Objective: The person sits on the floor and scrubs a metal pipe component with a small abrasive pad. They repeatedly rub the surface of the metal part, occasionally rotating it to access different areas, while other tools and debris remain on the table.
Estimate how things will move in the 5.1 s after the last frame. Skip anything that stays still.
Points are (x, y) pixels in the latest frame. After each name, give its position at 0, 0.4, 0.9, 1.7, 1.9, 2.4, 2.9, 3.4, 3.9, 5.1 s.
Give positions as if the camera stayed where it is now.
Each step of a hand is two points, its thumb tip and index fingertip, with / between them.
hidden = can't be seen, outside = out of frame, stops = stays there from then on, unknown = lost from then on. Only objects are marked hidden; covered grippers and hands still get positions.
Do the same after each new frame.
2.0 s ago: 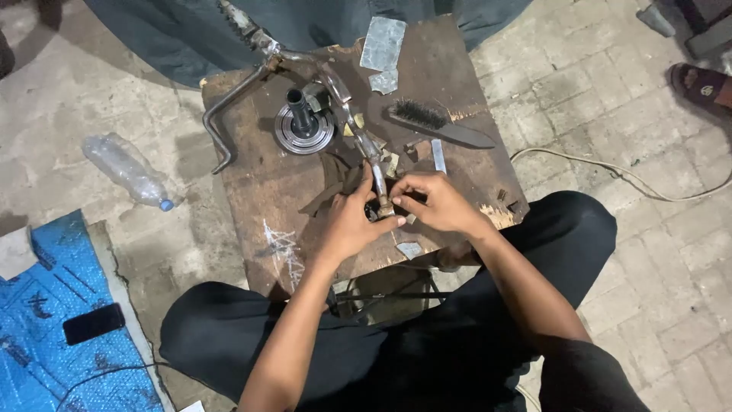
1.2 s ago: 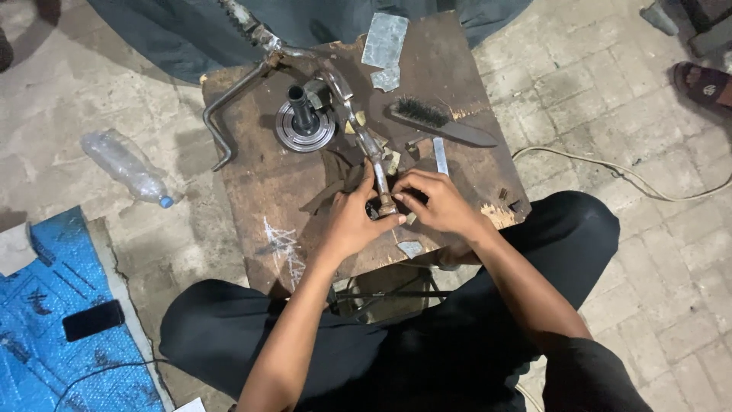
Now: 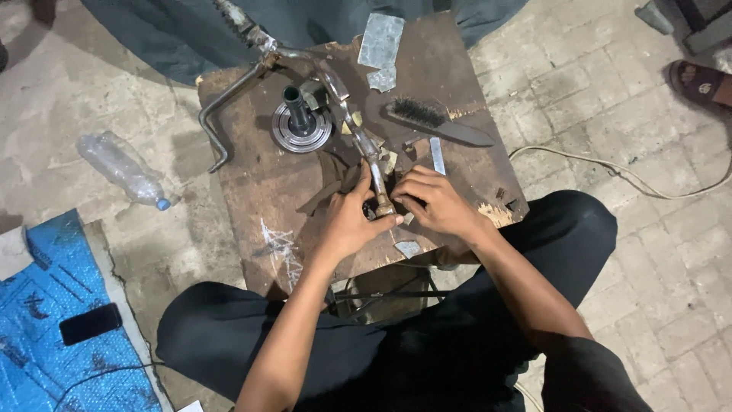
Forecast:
small dark abrasive pad: (391, 195) (391, 194) (392, 193) (388, 186) (387, 180) (404, 175) (416, 185) hidden hidden hidden
dark brown abrasive sheet: (329, 182) (329, 182) (329, 182) (329, 182) (329, 182) (329, 182) (342, 183) (370, 179) (378, 179) (373, 177)
left hand: (397, 221)/(366, 168) (400, 220)/(369, 168) (399, 220)/(366, 167) (400, 220)/(367, 167) (400, 219)/(370, 167) (399, 201)/(373, 165) (346, 195)/(344, 182) (377, 187)/(379, 174) (384, 190)/(378, 194) (383, 196)/(389, 182)
right hand: (398, 195)/(396, 199) (399, 195)/(396, 199) (398, 194)/(395, 197) (394, 186)/(390, 187) (392, 178)/(388, 181) (411, 179)/(410, 173) (420, 191)/(417, 181) (418, 193)/(414, 182) (418, 193)/(413, 180) (391, 186)/(388, 178)

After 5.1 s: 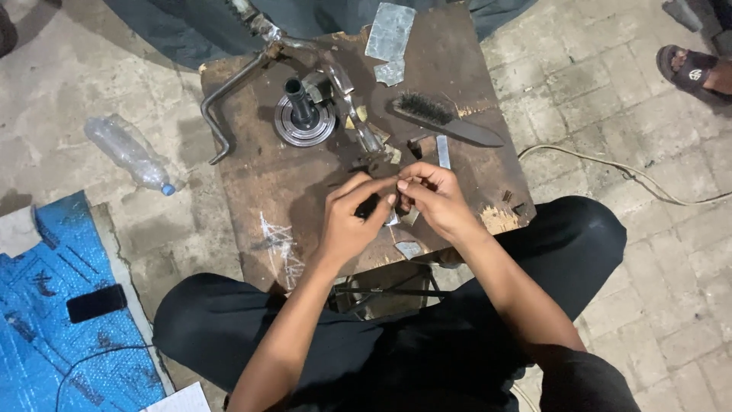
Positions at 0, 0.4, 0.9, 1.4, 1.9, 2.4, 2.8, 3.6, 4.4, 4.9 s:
bent metal pipe lever: (351, 112) (351, 112) (351, 112) (351, 112) (348, 114) (344, 121) (344, 137) (338, 149) stops
dark brown abrasive sheet: (382, 175) (380, 184) (377, 181) (334, 177) (325, 163) stops
small torn brown abrasive piece: hidden hidden hidden (384, 177) (373, 189) (363, 203) (357, 223) (343, 243) (346, 240) (348, 238)
left hand: (391, 196)/(398, 181) (388, 201)/(386, 176) (378, 194)/(376, 177) (360, 190)/(344, 173) (381, 218)/(358, 197) (368, 234)/(351, 210) (366, 254)/(346, 226) (347, 266)/(334, 246) (357, 254)/(337, 241) (354, 255)/(338, 242)
right hand: (400, 184)/(397, 177) (393, 200)/(392, 195) (388, 199)/(387, 193) (386, 184)/(383, 178) (380, 190)/(376, 184) (374, 206)/(369, 200) (363, 225)/(361, 218) (348, 246)/(345, 242) (351, 239)/(350, 236) (354, 239)/(351, 237)

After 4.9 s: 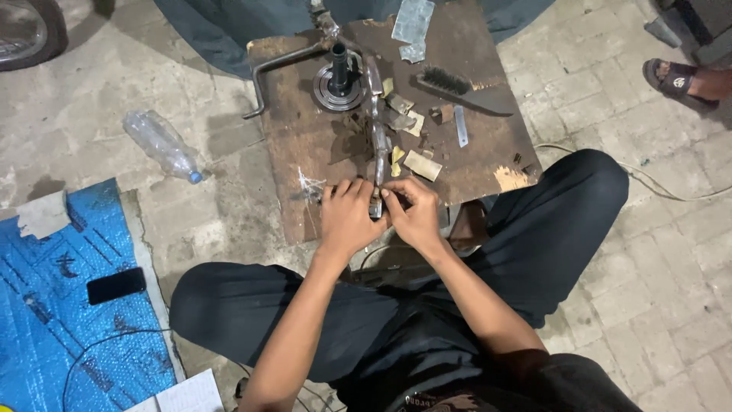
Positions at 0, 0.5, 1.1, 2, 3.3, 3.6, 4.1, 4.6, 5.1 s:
left hand: (387, 205)/(370, 197) (384, 214)/(372, 198) (383, 216)/(371, 197) (386, 219)/(369, 191) (396, 219)/(355, 185) (391, 217)/(355, 177) (391, 215)/(357, 171) (392, 217)/(359, 175) (386, 219)/(358, 175)

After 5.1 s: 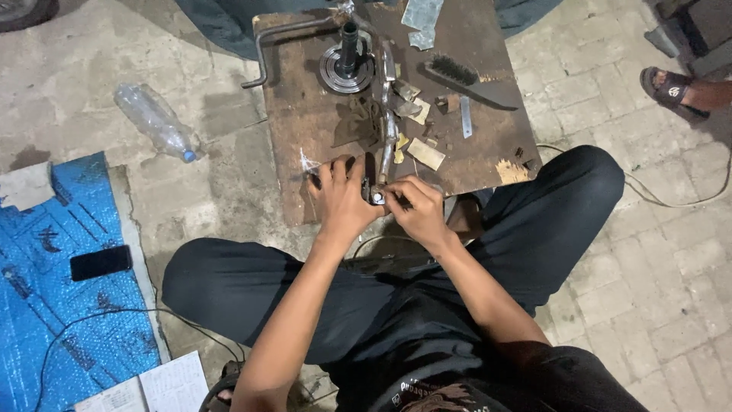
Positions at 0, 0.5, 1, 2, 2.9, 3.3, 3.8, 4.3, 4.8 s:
small torn brown abrasive piece: (384, 191) (386, 191) (382, 190) (387, 182) (384, 182) (381, 183) (376, 181) (384, 173) (383, 173)
left hand: (387, 207)/(360, 162) (387, 209)/(361, 163) (383, 205)/(364, 168) (386, 201)/(374, 174) (387, 202)/(373, 174) (378, 202)/(372, 174) (369, 201)/(372, 174) (381, 202)/(371, 174) (383, 201)/(375, 149)
right hand: (388, 188)/(386, 190) (390, 193)/(389, 190) (389, 199)/(386, 189) (395, 188)/(389, 186) (390, 187)/(392, 196) (388, 197)/(388, 194) (385, 202)/(384, 194) (389, 179)/(385, 170) (392, 173)/(385, 169)

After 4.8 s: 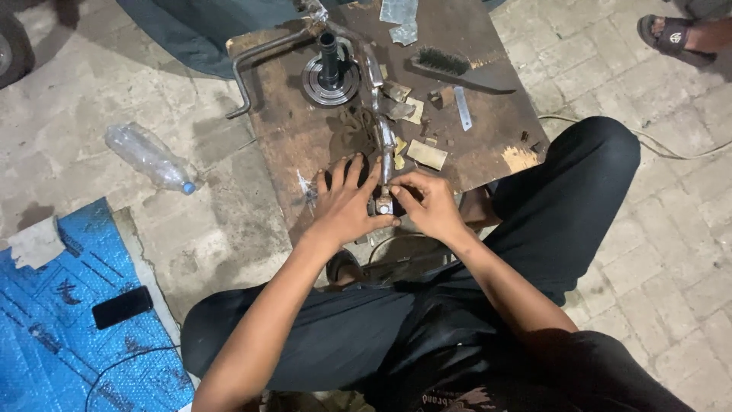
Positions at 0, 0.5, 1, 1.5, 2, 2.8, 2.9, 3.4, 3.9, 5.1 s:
worn gray sandpaper scrap: (396, 92) (396, 92) (396, 92) (396, 92) (396, 92) (396, 92) (396, 92) (396, 92) (401, 91) (384, 184)
left hand: (394, 217)/(378, 163) (392, 218)/(377, 165) (393, 217)/(377, 166) (396, 215)/(377, 166) (395, 215)/(377, 164) (397, 217)/(377, 165) (396, 219)/(376, 169) (397, 213)/(377, 160) (395, 212)/(376, 161) (378, 196)/(381, 184)
right hand: (399, 188)/(391, 184) (390, 185)/(385, 184) (398, 194)/(390, 194) (396, 191)/(389, 191) (394, 186)/(389, 187) (391, 192)/(388, 196) (386, 185)/(382, 190) (412, 133)/(408, 127) (399, 91)/(403, 91) (383, 182)/(388, 185)

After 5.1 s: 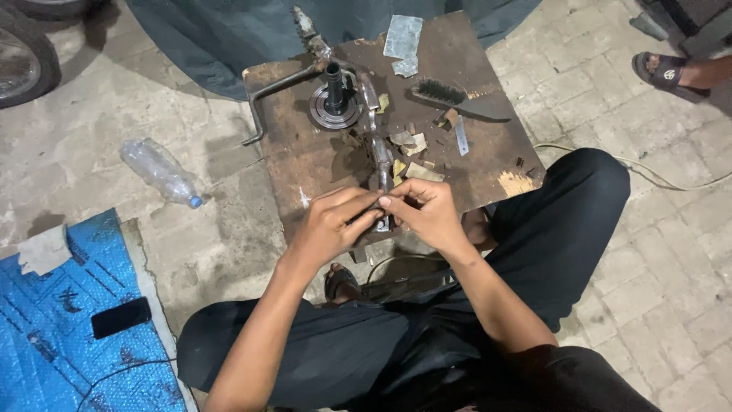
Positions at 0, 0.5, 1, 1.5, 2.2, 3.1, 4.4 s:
worn gray sandpaper scrap: (382, 201) (388, 200) (392, 199) (382, 199) (377, 205) (387, 107) (387, 107)
left hand: (376, 212)/(380, 201) (382, 209)/(390, 195) (387, 205)/(393, 193) (373, 199)/(376, 182) (367, 197)/(377, 188) (362, 191)/(362, 168) (380, 207)/(384, 194)
right hand: (381, 200)/(386, 203) (392, 187)/(397, 206) (397, 184)/(401, 206) (395, 185)/(398, 197) (385, 197)/(385, 194) (442, 131)/(442, 124) (390, 215)/(390, 207)

